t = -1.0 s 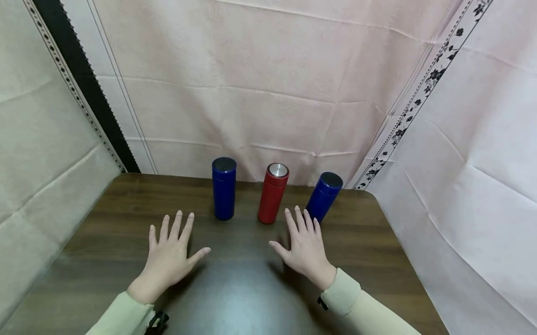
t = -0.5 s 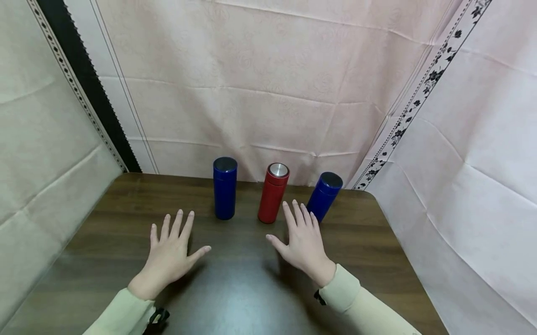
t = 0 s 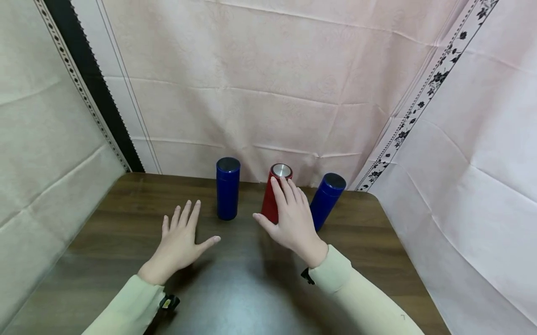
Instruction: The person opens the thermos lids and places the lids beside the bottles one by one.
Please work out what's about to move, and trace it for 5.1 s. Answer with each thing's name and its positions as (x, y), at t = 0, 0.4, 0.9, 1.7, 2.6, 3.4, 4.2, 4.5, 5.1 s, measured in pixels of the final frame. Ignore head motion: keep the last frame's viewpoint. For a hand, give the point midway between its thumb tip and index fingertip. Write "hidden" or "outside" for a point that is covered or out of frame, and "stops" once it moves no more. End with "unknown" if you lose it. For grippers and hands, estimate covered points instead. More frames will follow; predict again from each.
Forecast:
blue thermos bottle: (227, 195) (227, 195) (227, 195) (226, 195) (227, 199) (231, 212) (234, 223) (226, 223) (242, 236)
blue thermos lid: (228, 167) (228, 167) (228, 167) (228, 168) (230, 174) (242, 194) (263, 209) (270, 214) (272, 223)
right hand: (262, 197) (242, 183) (231, 171) (223, 165) (225, 174) (237, 194) (257, 208) (262, 209) (261, 222)

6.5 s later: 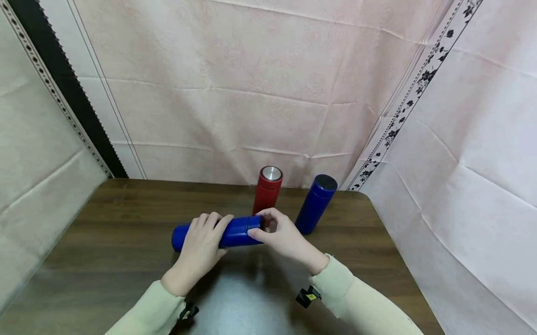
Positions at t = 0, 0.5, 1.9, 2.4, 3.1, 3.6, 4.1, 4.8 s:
right hand: (252, 223) (250, 227) (249, 226) (251, 229) (249, 235) (249, 233) (247, 237) (246, 236)

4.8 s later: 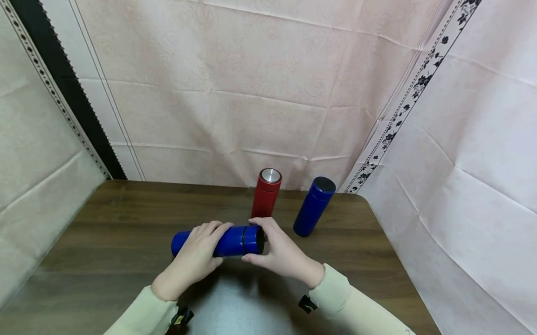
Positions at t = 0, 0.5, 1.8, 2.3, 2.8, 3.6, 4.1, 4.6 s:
blue thermos bottle: (212, 243) (213, 240) (214, 243) (213, 241) (211, 240) (208, 243) (206, 241) (210, 225)
left hand: (228, 242) (229, 240) (229, 240) (229, 240) (228, 240) (223, 243) (218, 239) (210, 225)

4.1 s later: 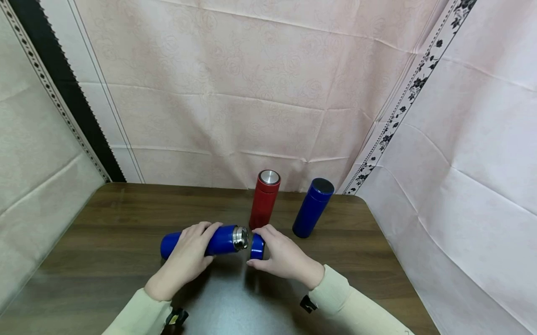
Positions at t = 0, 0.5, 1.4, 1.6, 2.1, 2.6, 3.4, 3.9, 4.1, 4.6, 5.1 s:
blue thermos bottle: (206, 242) (209, 226) (199, 203) (198, 203) (197, 196) stops
blue thermos lid: (258, 247) (255, 247) (226, 240) (219, 241) stops
left hand: (217, 240) (210, 226) (200, 194) (198, 193) (196, 188) (195, 187) (191, 189) (186, 186) (190, 188) (214, 194) (242, 196)
right hand: (248, 248) (245, 248) (221, 239) (215, 240) (211, 243) (211, 244) (214, 240) (238, 218) (245, 212) (265, 195) (272, 187)

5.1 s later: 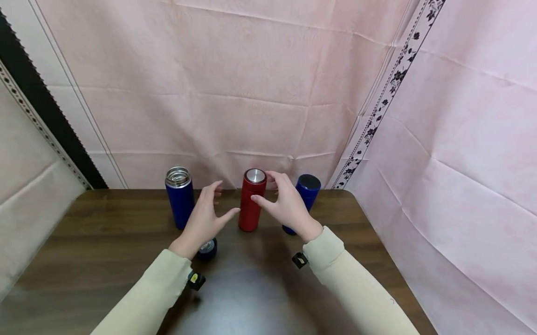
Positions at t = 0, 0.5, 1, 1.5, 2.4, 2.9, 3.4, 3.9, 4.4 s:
red thermos bottle: (251, 206) (251, 206) (250, 205) (251, 210) (239, 224) (227, 226) (234, 233) (234, 237) (233, 239)
red thermos lid with silver top: (255, 179) (255, 179) (255, 179) (258, 185) (257, 197) (260, 210) (262, 211) (263, 217) (262, 218)
left hand: (228, 197) (247, 194) (247, 198) (248, 207) (246, 223) (230, 228) (237, 235) (240, 242) (238, 245)
right hand: (258, 185) (255, 180) (250, 179) (252, 186) (251, 200) (252, 212) (249, 210) (249, 215) (249, 217)

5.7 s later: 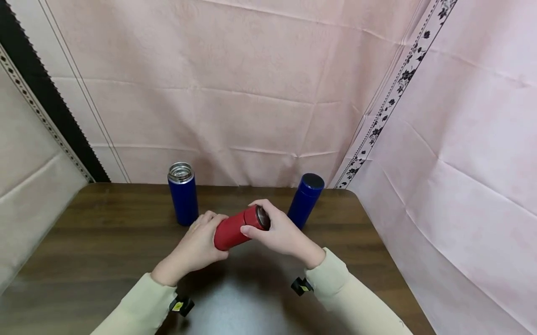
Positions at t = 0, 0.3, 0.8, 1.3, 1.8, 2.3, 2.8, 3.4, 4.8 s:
red thermos bottle: (225, 234) (219, 231) (219, 229) (221, 234) (219, 229) stops
left hand: (229, 239) (226, 234) (226, 231) (230, 236) (227, 229) stops
right hand: (245, 217) (246, 216) (246, 215) (247, 222) (254, 209) (251, 215) (253, 220) stops

